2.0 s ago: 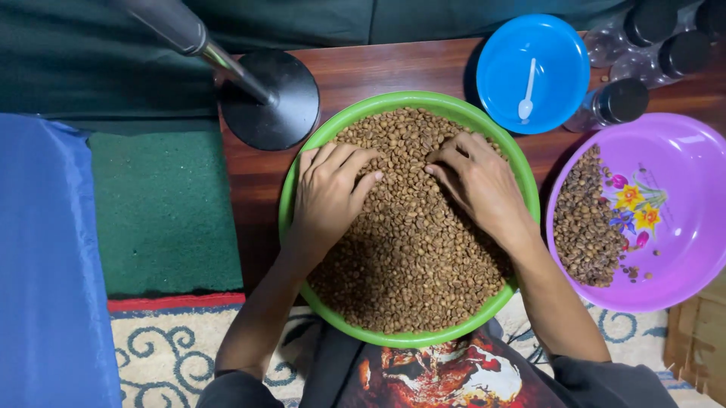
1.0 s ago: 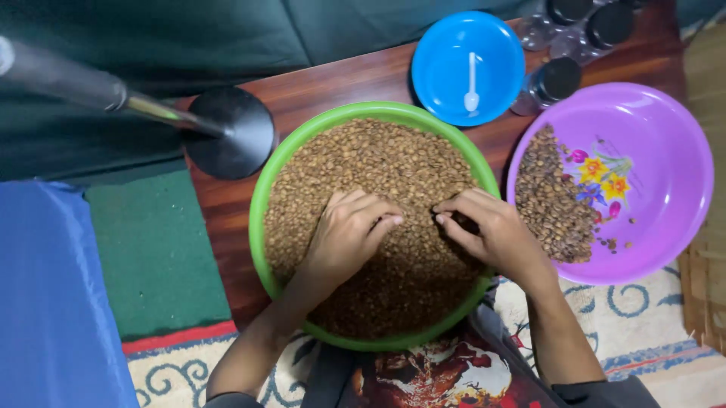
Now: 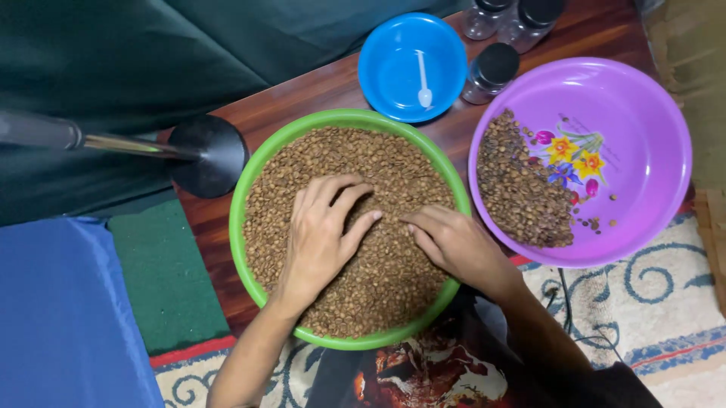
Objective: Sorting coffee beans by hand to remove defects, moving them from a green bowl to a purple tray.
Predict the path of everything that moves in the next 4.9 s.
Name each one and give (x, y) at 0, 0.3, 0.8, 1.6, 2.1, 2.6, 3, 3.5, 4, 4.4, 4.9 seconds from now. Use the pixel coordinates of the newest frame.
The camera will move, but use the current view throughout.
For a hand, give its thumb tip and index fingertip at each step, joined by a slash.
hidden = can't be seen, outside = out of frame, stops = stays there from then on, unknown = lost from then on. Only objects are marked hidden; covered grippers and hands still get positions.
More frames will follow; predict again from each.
brown coffee bean: hidden hidden hidden hidden (364, 174) (398, 185) (423, 192) hidden hidden hidden hidden
left hand: (380, 216)/(374, 190) (358, 232)/(355, 209) (331, 211)/(324, 192) (306, 201)/(301, 189) (311, 203)/(313, 193) (371, 205)/(376, 197) (381, 203)/(381, 201) (505, 207)/(505, 203) (436, 216)/(428, 199) (368, 212)/(363, 197) (360, 214)/(358, 199)
right hand: (413, 226)/(405, 222) (393, 179)/(390, 172) (383, 173)/(385, 167) (356, 182)/(351, 172) (367, 179)/(361, 172) (400, 189)/(395, 181) (426, 198)/(419, 191) (535, 206)/(536, 194) (472, 212)/(465, 202) (409, 201)/(402, 192) (396, 175)/(397, 167)

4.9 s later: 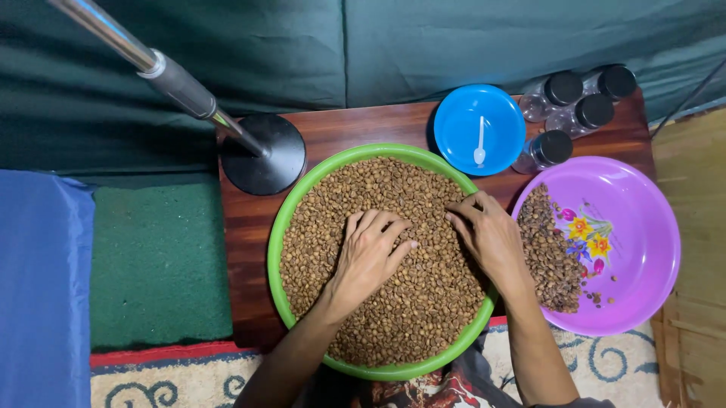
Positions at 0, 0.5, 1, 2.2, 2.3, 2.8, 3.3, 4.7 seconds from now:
pinch of coffee beans: hidden hidden (433, 225) (555, 247) (576, 255) hidden hidden hidden
left hand: (411, 244)/(409, 229) (407, 238)/(408, 228) (398, 220)/(400, 210) (533, 260)/(536, 255) (549, 263)/(554, 254) (474, 249)/(472, 230) (411, 233)/(409, 213) (394, 221)/(394, 206)
right hand: (448, 215)/(447, 209) (445, 226)/(445, 215) (431, 232)/(433, 225) (555, 253)/(558, 246) (572, 261)/(574, 253) (479, 259)/(473, 249) (436, 213)/(434, 200) (429, 212)/(426, 201)

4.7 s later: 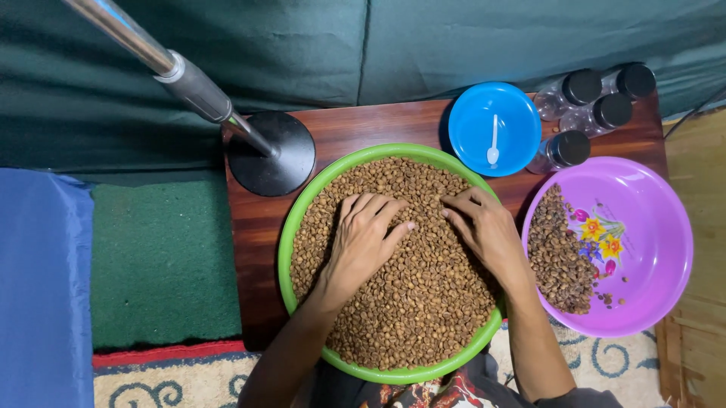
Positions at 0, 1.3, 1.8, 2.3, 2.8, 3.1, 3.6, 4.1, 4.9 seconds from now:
pinch of coffee beans: hidden (452, 202) (457, 200) (448, 191) (441, 200) (435, 198) (439, 196) (446, 198) (467, 229)
brown coffee bean: hidden hidden hidden hidden hidden hidden hidden (405, 191) (441, 210)
left hand: (408, 222)/(407, 207) (415, 225)/(414, 216) (406, 211)/(403, 190) (409, 223)/(405, 198) (409, 222)/(405, 199) (410, 220)/(407, 199) (410, 218)/(407, 199) (403, 193)/(405, 186) (440, 213)/(448, 205)
right hand: (443, 213)/(438, 201) (454, 207)/(455, 198) (459, 202)/(460, 192) (448, 194)/(449, 187) (440, 203)/(436, 197) (438, 205)/(431, 195) (438, 200)/(435, 194) (448, 199)/(443, 194) (469, 231)/(466, 221)

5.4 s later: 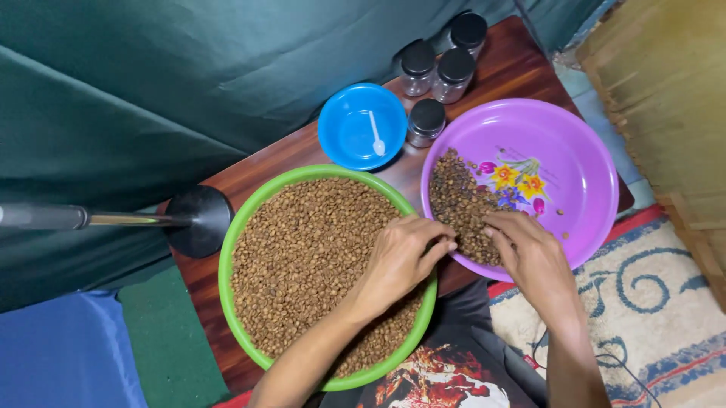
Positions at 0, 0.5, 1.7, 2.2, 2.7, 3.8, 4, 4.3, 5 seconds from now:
pinch of coffee beans: hidden hidden (359, 213) (374, 205) (325, 228) (320, 232) (327, 232) (337, 238) (334, 259)
pinch of coffee beans: hidden hidden hidden hidden hidden hidden hidden (297, 235) (310, 293)
left hand: (452, 245)/(454, 239) (394, 262)/(389, 232) (314, 242)/(315, 226) (314, 241)/(315, 229) (309, 236)/(310, 226) (305, 239)/(306, 226) (309, 240)/(309, 227) (296, 239)/(299, 227) (308, 297)/(315, 290)
right hand: (487, 233)/(479, 224) (428, 264)/(417, 257) (361, 217)/(361, 209) (376, 208)/(374, 197) (327, 229)/(320, 227) (317, 233)/(320, 228) (327, 238)/(327, 230) (335, 242)/(332, 228) (336, 265)/(333, 253)

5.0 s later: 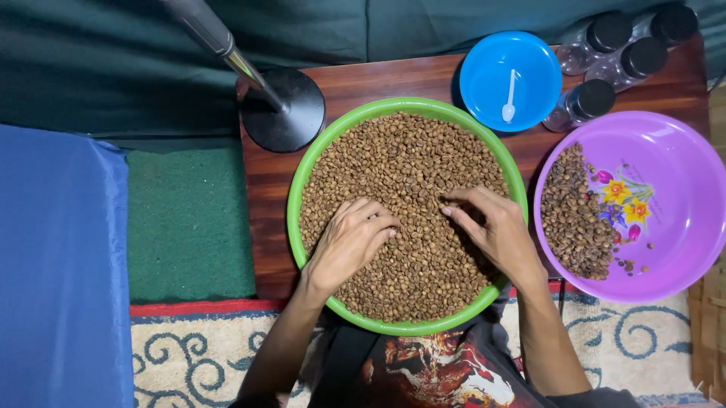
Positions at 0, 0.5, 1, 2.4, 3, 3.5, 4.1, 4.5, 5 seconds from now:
pinch of coffee beans: (444, 205) (454, 215) (509, 225) hidden hidden hidden hidden hidden hidden
pinch of coffee beans: (396, 229) (402, 228) (484, 220) hidden hidden hidden hidden hidden hidden
pinch of coffee beans: hidden hidden hidden hidden hidden hidden hidden (375, 182) (386, 199)
left hand: (396, 232)/(400, 228) (398, 229)/(406, 226) (483, 224)/(489, 218) (423, 254)/(415, 212) (386, 237)/(367, 196) (367, 233)/(373, 192) (349, 224)/(364, 204) (346, 221)/(361, 203) (352, 206)/(358, 196)
right hand: (444, 211)/(444, 199) (454, 220)/(454, 207) (508, 229)/(506, 219) (461, 216)/(444, 191) (387, 259)/(387, 213) (417, 249)/(391, 206) (373, 186)/(380, 169) (379, 189)/(380, 185) (387, 203)/(384, 197)

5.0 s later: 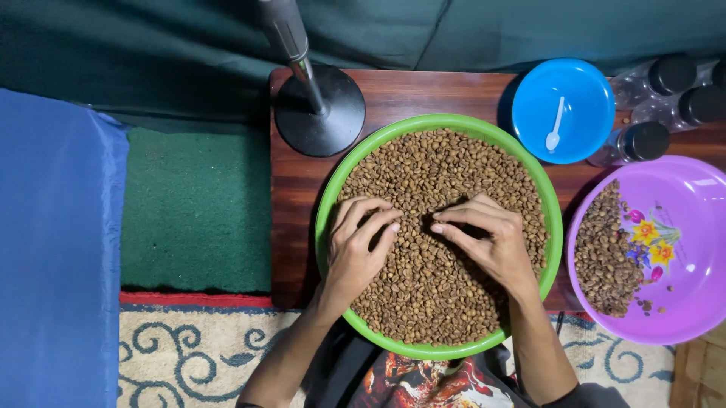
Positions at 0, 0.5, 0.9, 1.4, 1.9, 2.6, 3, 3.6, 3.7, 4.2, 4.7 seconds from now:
pinch of coffee beans: (433, 222) (447, 210) (473, 232) (598, 270) hidden hidden hidden hidden hidden hidden hidden
pinch of coffee beans: (398, 221) (402, 181) (450, 223) (562, 273) hidden hidden hidden hidden hidden hidden hidden
left hand: (393, 223)/(401, 214) (402, 185)/(403, 183) (449, 226)/(452, 219) (565, 279)/(568, 270) (620, 292)/(634, 265) (502, 272)/(498, 236) (470, 273)/(467, 238) (432, 228)/(428, 197) (428, 224)/(427, 198) (420, 217)/(420, 208) (415, 213)/(418, 200)
right hand: (434, 227)/(431, 220) (446, 217)/(446, 206) (475, 240)/(479, 229) (598, 274)/(598, 267) (676, 298)/(679, 288) (524, 270)/(515, 258) (537, 234)/(531, 218) (459, 240)/(451, 217) (458, 234)/(448, 218) (443, 219)/(442, 213) (439, 202)/(443, 193)

